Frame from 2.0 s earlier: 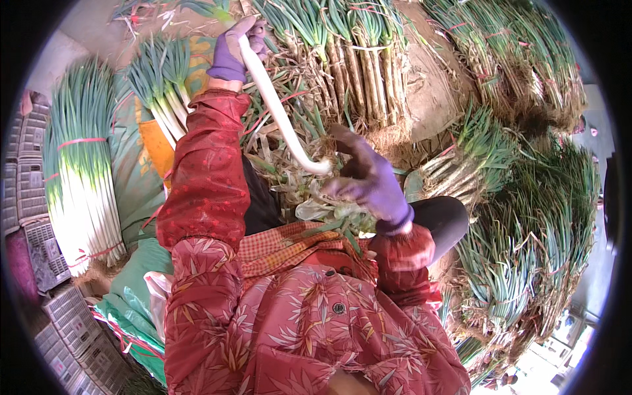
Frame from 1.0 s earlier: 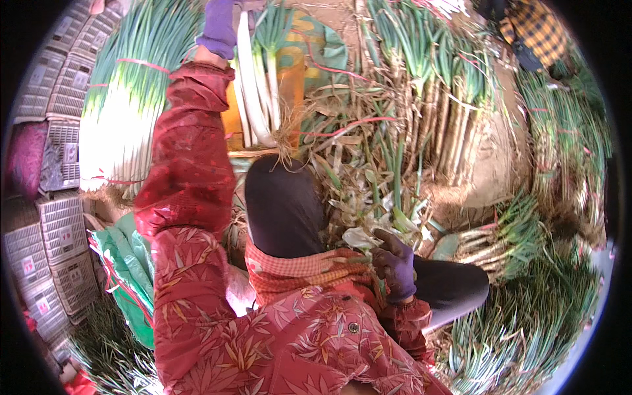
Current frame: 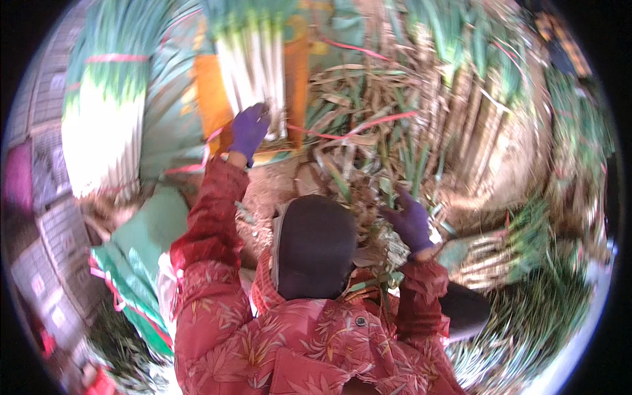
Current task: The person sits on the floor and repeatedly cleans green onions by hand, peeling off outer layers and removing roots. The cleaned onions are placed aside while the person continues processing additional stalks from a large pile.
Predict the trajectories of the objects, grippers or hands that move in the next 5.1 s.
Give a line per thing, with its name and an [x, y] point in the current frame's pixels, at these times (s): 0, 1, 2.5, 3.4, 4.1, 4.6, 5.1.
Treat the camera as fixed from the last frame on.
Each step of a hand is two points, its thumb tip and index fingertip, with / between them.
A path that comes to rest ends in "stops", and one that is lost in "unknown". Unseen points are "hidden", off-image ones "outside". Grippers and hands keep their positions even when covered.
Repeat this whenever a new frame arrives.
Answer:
green onion: hidden [450, 92] [486, 206] [481, 216] [489, 223] [481, 203] [467, 193]
left hand: [265, 118]/[264, 111] [416, 146]/[422, 134] [519, 164]/[509, 172] [494, 179]/[489, 183] [427, 233]/[413, 228] [507, 162]/[503, 160] [510, 123]/[512, 127]
right hand: [381, 210]/[395, 185] [440, 128]/[443, 127] [461, 249]/[471, 235] [451, 277]/[442, 256] [459, 290]/[456, 274] [473, 217]/[476, 222] [407, 283]/[406, 280]

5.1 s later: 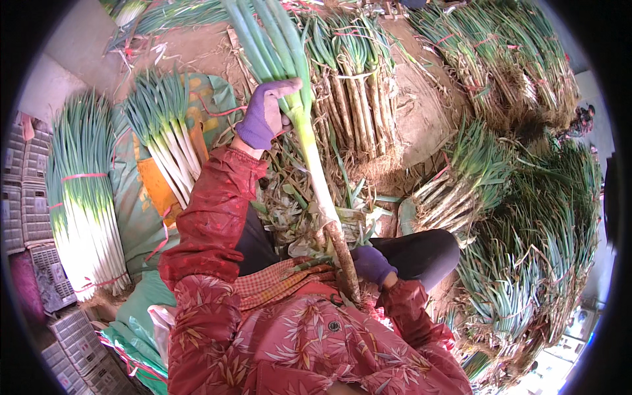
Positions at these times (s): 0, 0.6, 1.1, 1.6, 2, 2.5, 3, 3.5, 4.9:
green onion: [308, 143] [307, 143] [312, 149] [302, 144] [304, 142] [303, 145] [299, 145] [305, 137] [287, 141]
left hand: [293, 78]/[304, 79] [299, 96]/[309, 95] [293, 92]/[305, 96] [279, 88]/[297, 89] [294, 88]/[324, 98] [285, 96]/[309, 98] [283, 95]/[298, 93] [294, 89]/[306, 95] [269, 76]/[276, 75]
right hand: [347, 252]/[348, 253] [309, 134]/[316, 140] [308, 139]/[320, 101] [335, 237]/[336, 225] [311, 127]/[300, 116] [307, 154]/[314, 156] [309, 165]/[307, 164] [307, 163]/[308, 162] [308, 214]/[301, 189]

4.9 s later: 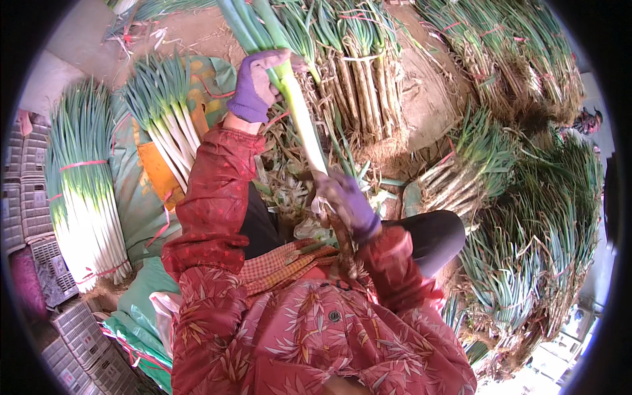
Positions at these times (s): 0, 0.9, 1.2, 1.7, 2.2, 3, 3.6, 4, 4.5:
green onion: [301, 118] [267, 123] [238, 124] [232, 87] [146, 138] hidden hidden hidden hidden
green onion: hidden hidden hidden hidden hidden hidden [382, 80] [362, 95] [344, 129]
left hand: [285, 53]/[291, 53] [239, 46]/[243, 54] [201, 62]/[205, 68] [235, 66]/[235, 68] [133, 114]/[136, 119] [211, 152]/[210, 142] [265, 126]/[266, 112] [327, 94]/[324, 100] [339, 83]/[346, 91]
right hand: [321, 194]/[314, 169] [393, 325]/[387, 321] [418, 349]/[417, 338] [304, 198]/[305, 180] [287, 204]/[287, 199] [334, 122]/[338, 127] [367, 105]/[380, 99] [350, 139]/[361, 140] [358, 104]/[349, 102]

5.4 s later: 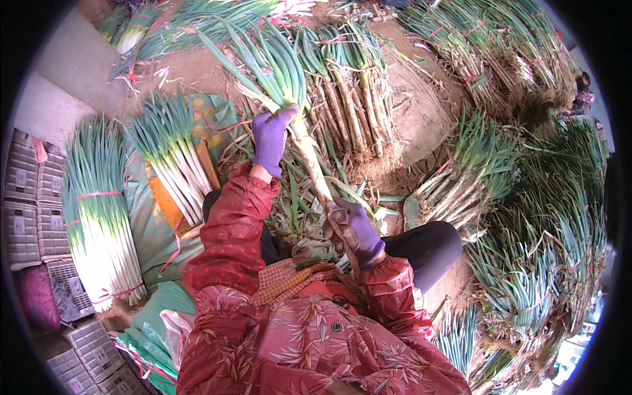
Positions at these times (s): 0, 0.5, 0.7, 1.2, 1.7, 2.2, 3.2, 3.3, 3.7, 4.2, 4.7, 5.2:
green onion: [306, 150] [337, 149] [347, 161] [324, 166] [309, 160] [303, 156] [278, 143] [284, 147] [286, 151] [290, 150] stops
left hand: [294, 107]/[295, 110] [343, 232]/[337, 244] [341, 213]/[332, 224] [311, 118]/[321, 123] [286, 102]/[287, 118] [276, 114]/[284, 113] [248, 89]/[254, 96] [256, 93]/[260, 103] [267, 107]/[269, 101] [269, 97]/[278, 104] [267, 94]/[277, 103] [269, 95]/[284, 100]
right hand: [333, 209]/[324, 211] [352, 186]/[344, 183] [366, 216]/[360, 208] [326, 146]/[321, 143] [348, 208]/[348, 208] [333, 255]/[335, 254] [338, 239]/[338, 239] [339, 209]/[338, 204] [304, 177]/[300, 174] [304, 168]/[304, 167] [302, 164]/[302, 167] [315, 221]/[318, 195]

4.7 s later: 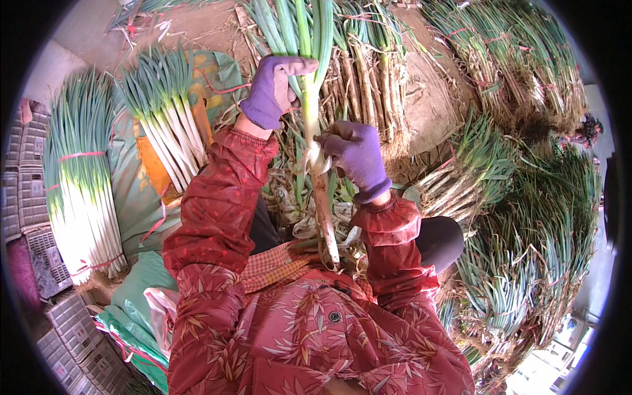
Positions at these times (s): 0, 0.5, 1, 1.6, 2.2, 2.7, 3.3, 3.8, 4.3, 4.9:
green onion: [312, 123] [312, 126] [306, 125] [297, 132] [280, 126] [287, 125] [255, 136] [232, 126] [160, 111] [174, 126]
left hand: [295, 55]/[306, 67] [297, 57]/[312, 65] [275, 50]/[287, 51] [268, 47]/[273, 52] [249, 39]/[264, 41] [254, 32]/[264, 33] [221, 43]/[224, 50] [192, 51]/[197, 55] [153, 89]/[161, 88] [191, 145]/[185, 150]
right hand: [325, 140]/[323, 143] [329, 204]/[337, 177] [354, 286]/[355, 282] [321, 176]/[313, 175] [337, 233]/[342, 235] [312, 205]/[298, 196] [395, 332]/[389, 325] [405, 278]/[418, 254] [200, 174]/[202, 146] [335, 153]/[340, 148]

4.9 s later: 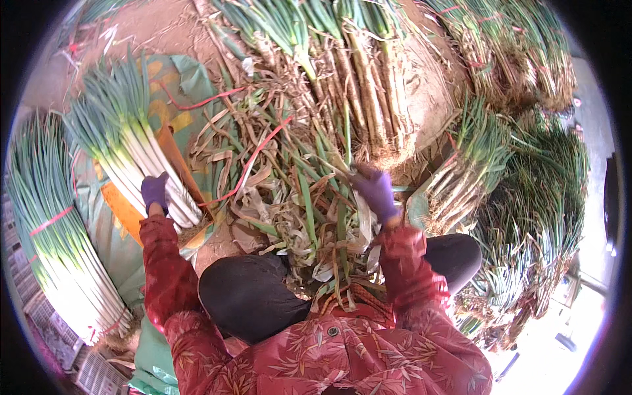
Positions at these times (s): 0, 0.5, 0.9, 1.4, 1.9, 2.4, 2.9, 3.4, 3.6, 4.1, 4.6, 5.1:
green onion: [364, 84] [371, 77] [380, 179] [405, 194] [398, 208] [360, 197] [317, 175] [372, 201] [361, 188] [358, 196] [372, 209] [367, 206]
left hand: [166, 176]/[160, 184] [259, 139]/[253, 141] [348, 108]/[350, 121] [380, 112]/[371, 128] [361, 157]/[360, 164] [349, 113]/[350, 108] [302, 88]/[311, 82] [332, 97]/[361, 109] [350, 102]/[351, 115] [335, 98]/[334, 102] [355, 99]/[364, 114] [348, 102]/[366, 112]
right hand: [346, 179]/[348, 170] [366, 132]/[365, 126] [373, 309]/[373, 285] [397, 268]/[374, 259] [392, 272]/[380, 266] [368, 172]/[364, 169] [375, 291]/[385, 281] [383, 215]/[344, 225] [363, 177]/[354, 155] [371, 186]/[373, 188] [394, 214]/[380, 199] [388, 197]/[367, 198]

